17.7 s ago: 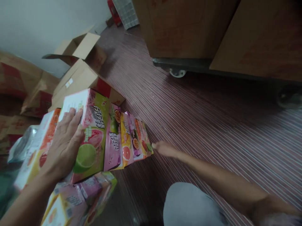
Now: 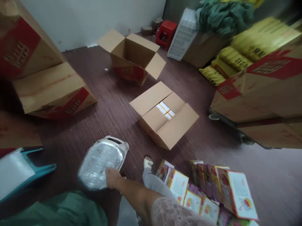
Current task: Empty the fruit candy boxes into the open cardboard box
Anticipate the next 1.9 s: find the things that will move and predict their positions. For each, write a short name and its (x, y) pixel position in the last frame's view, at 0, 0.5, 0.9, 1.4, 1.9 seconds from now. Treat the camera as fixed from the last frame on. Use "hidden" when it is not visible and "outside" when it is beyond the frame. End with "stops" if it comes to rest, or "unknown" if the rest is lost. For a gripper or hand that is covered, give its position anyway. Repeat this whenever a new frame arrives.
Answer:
white stool with silver foil-covered seat: hidden (105, 161) (107, 155) (115, 152) (115, 152)
cardboard carton filled with yellow-and-white candy boxes: (164, 116) (164, 116) (167, 115) (171, 114) (170, 117)

